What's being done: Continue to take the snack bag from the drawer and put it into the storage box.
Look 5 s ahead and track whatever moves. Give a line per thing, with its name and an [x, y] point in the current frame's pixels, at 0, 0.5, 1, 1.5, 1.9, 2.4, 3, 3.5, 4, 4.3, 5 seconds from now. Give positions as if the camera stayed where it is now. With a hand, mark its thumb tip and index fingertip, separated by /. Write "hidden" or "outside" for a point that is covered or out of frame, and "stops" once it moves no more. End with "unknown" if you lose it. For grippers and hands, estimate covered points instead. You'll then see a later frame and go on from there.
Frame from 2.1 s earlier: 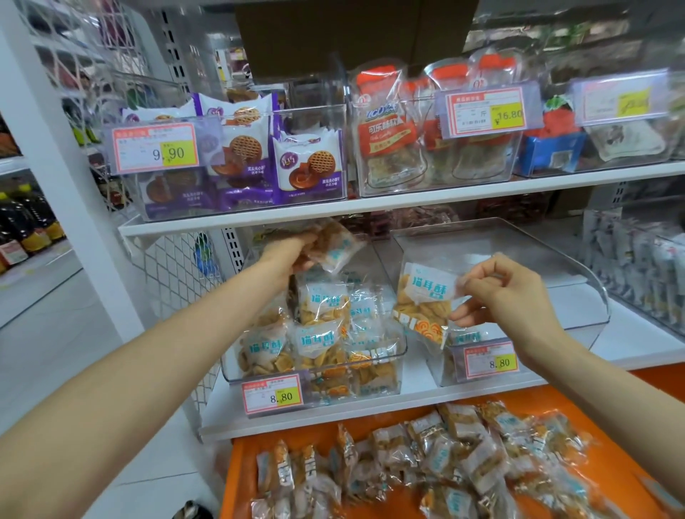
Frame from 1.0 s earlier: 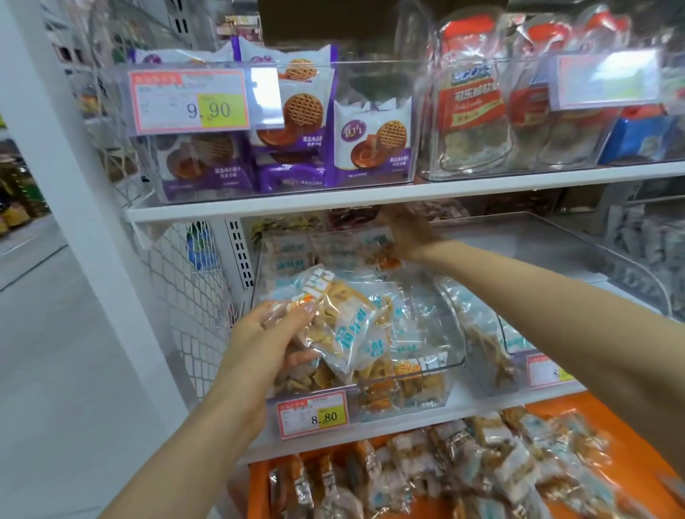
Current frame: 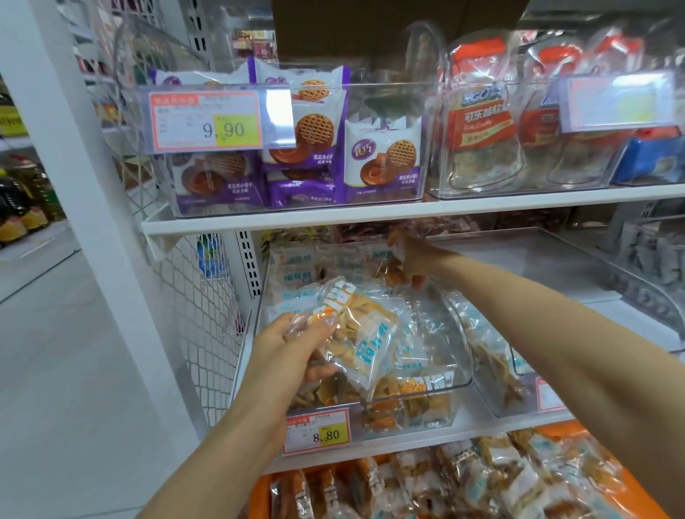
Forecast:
clear snack bag with teal lettering: [356, 333] [358, 319] [425, 262] [387, 265] stops
left hand: [336, 314]/[337, 315] [347, 333]/[337, 312] [351, 329]/[349, 323] [323, 328]/[334, 328] [389, 322]/[381, 272] [313, 337]/[277, 297] [330, 354]/[281, 282] [303, 330]/[269, 284] [301, 333]/[272, 288] [304, 330]/[275, 287] [302, 332]/[278, 294]
right hand: [408, 279]/[389, 248] [404, 250]/[405, 252] [433, 253]/[432, 245] [395, 247]/[388, 246] [420, 262]/[417, 241] [419, 254]/[376, 263] [382, 255]/[351, 273] [399, 263]/[389, 274] [401, 260]/[405, 244] [401, 246]/[398, 243] [387, 269]/[371, 242]

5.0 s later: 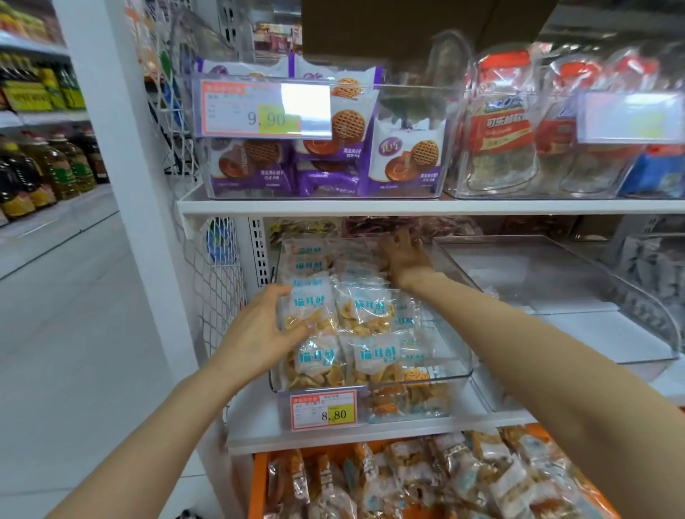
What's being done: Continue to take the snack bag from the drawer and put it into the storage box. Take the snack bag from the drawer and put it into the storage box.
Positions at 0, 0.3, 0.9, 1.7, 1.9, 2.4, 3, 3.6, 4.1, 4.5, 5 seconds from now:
clear snack bag with teal lettering: hidden hidden hidden hidden hidden [350, 463] [359, 472] [450, 436] [352, 302] stops
clear snack bag with teal lettering: hidden hidden hidden [472, 487] [472, 487] outside [468, 503] outside outside [594, 500] [587, 444]
clear snack bag with teal lettering: hidden hidden hidden hidden hidden hidden [461, 517] [489, 514] [478, 492] [455, 423] [403, 416]
left hand: [316, 317]/[294, 280] [311, 319]/[295, 283] [313, 321]/[294, 286] outside/[391, 517] [392, 510]/[391, 477] [372, 476]/[370, 483] [383, 469]/[380, 473] [431, 400]/[430, 407] [334, 288]/[301, 271] [459, 396]/[442, 384] [387, 389]/[366, 388]
right hand: [396, 265]/[382, 239] [387, 270]/[376, 237] [400, 278]/[380, 253] outside/[467, 517] outside/[483, 505] outside/[474, 497] [466, 482]/[465, 484] [513, 476]/[519, 487] [506, 438]/[522, 443] [483, 387]/[511, 388] [513, 351]/[528, 348]

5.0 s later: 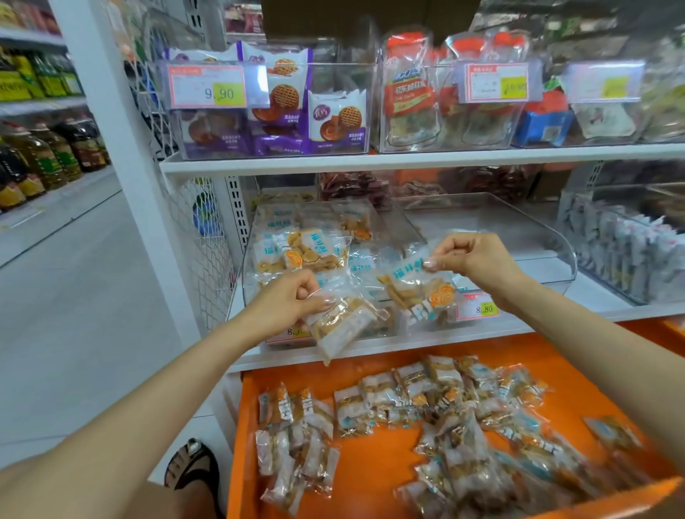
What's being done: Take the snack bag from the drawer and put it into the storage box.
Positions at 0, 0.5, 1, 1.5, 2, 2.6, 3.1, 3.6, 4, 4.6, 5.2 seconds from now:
clear snack bag with teal lettering: [418, 287] [363, 214] [344, 213] [335, 209] [335, 209] [335, 209] hidden hidden hidden hidden hidden
clear snack bag with teal lettering: [342, 319] [345, 311] [346, 301] [350, 282] [362, 259] [356, 255] [380, 224] [367, 236] [359, 231] [356, 223] [353, 220]
left hand: [331, 302]/[314, 300] [323, 295]/[324, 279] [326, 281]/[329, 269] [326, 279]/[333, 261] [316, 253]/[325, 230] [320, 259]/[322, 262] [294, 268]/[296, 266] [302, 293]/[305, 293] [309, 308]/[313, 300] stops
right hand: [423, 267]/[434, 264] [387, 212]/[388, 212] [359, 235]/[360, 200] [365, 216]/[365, 198] [372, 265]/[358, 257] [358, 258]/[344, 261] [378, 217]/[379, 199] [372, 221]/[363, 200] [364, 245]/[348, 221] [358, 243]/[340, 227] [360, 211]/[356, 211]

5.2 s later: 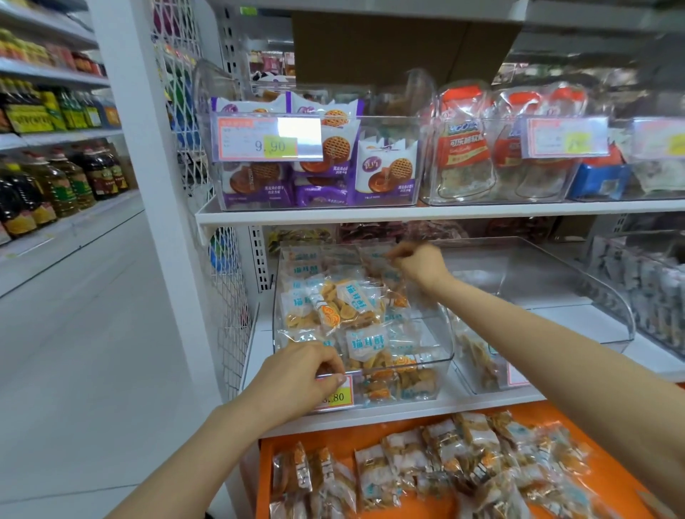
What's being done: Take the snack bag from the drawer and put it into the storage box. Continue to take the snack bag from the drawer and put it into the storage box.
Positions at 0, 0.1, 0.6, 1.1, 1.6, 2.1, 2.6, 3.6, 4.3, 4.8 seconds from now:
clear snack bag with teal lettering: [349, 303] [349, 303] [389, 276] [398, 288] [396, 294] stops
clear snack bag with teal lettering: hidden hidden hidden hidden hidden hidden hidden hidden outside [474, 500]
left hand: [347, 370]/[349, 367] [345, 360]/[347, 360] [338, 340]/[341, 342] [341, 356]/[342, 356] [350, 369]/[347, 369] [333, 350]/[337, 348] [392, 415]/[398, 410] outside/[352, 500] outside [395, 488]/[401, 489]
right hand: [395, 258]/[389, 258] [372, 259]/[384, 277] [398, 273]/[411, 267] [410, 274]/[404, 266] [390, 299]/[382, 269] [400, 295]/[388, 271] [432, 425]/[419, 421] outside/[518, 518] [495, 484]/[490, 489] [469, 455]/[462, 461]

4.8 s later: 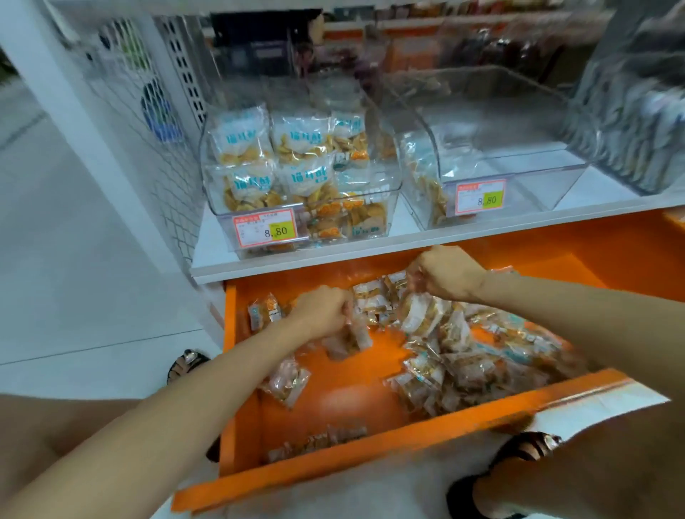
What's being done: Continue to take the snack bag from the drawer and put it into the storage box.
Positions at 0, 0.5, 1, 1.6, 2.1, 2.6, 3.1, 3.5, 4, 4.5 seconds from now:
clear snack bag with teal lettering: [346, 332] [298, 121] [291, 128] [276, 122] stops
clear snack bag with teal lettering: [430, 315] [426, 236] [394, 216] [371, 223] [394, 178] [419, 142] [376, 124] [353, 127] [358, 133] [355, 138]
clear snack bag with teal lettering: [415, 314] [408, 240] [380, 222] [358, 227] [313, 184] [300, 168] [308, 187] [313, 186] [322, 187] [320, 184]
left hand: [346, 311]/[353, 311] [259, 100]/[259, 94] [271, 106]/[262, 98] [340, 205]/[347, 187] [301, 173]/[300, 163] [290, 166]/[291, 155] [296, 179]/[297, 169] [304, 178]/[302, 166] [311, 182]/[312, 169] [310, 180]/[311, 166]
right hand: [414, 280]/[408, 286] [434, 199]/[424, 200] [410, 184]/[408, 178] [372, 184]/[370, 179] [434, 140]/[427, 139] [438, 139]/[427, 81] [403, 95]/[382, 89] [368, 107]/[353, 84] [367, 111]/[352, 105] [359, 154]/[351, 98]

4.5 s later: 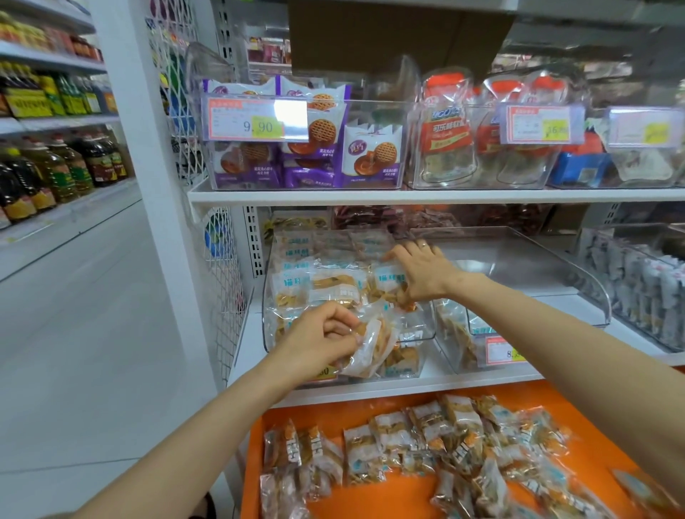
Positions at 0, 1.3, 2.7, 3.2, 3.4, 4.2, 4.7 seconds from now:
clear snack bag with teal lettering: [391, 286] [379, 276] hidden hidden hidden hidden hidden
clear snack bag with teal lettering: [369, 341] [378, 329] [392, 291] [393, 296] [392, 295] [387, 289] [391, 293]
left hand: [361, 337]/[362, 326] [365, 324]/[364, 315] [318, 301]/[322, 295] [327, 306]/[332, 303] [329, 312]/[336, 308] [337, 342]/[341, 331] [330, 326]/[336, 321]
right hand: [395, 300]/[389, 254] [386, 269]/[384, 297] [397, 300]/[412, 286] [402, 304]/[396, 270] [399, 308]/[384, 256] [386, 293]/[379, 257] [399, 297]/[390, 265]

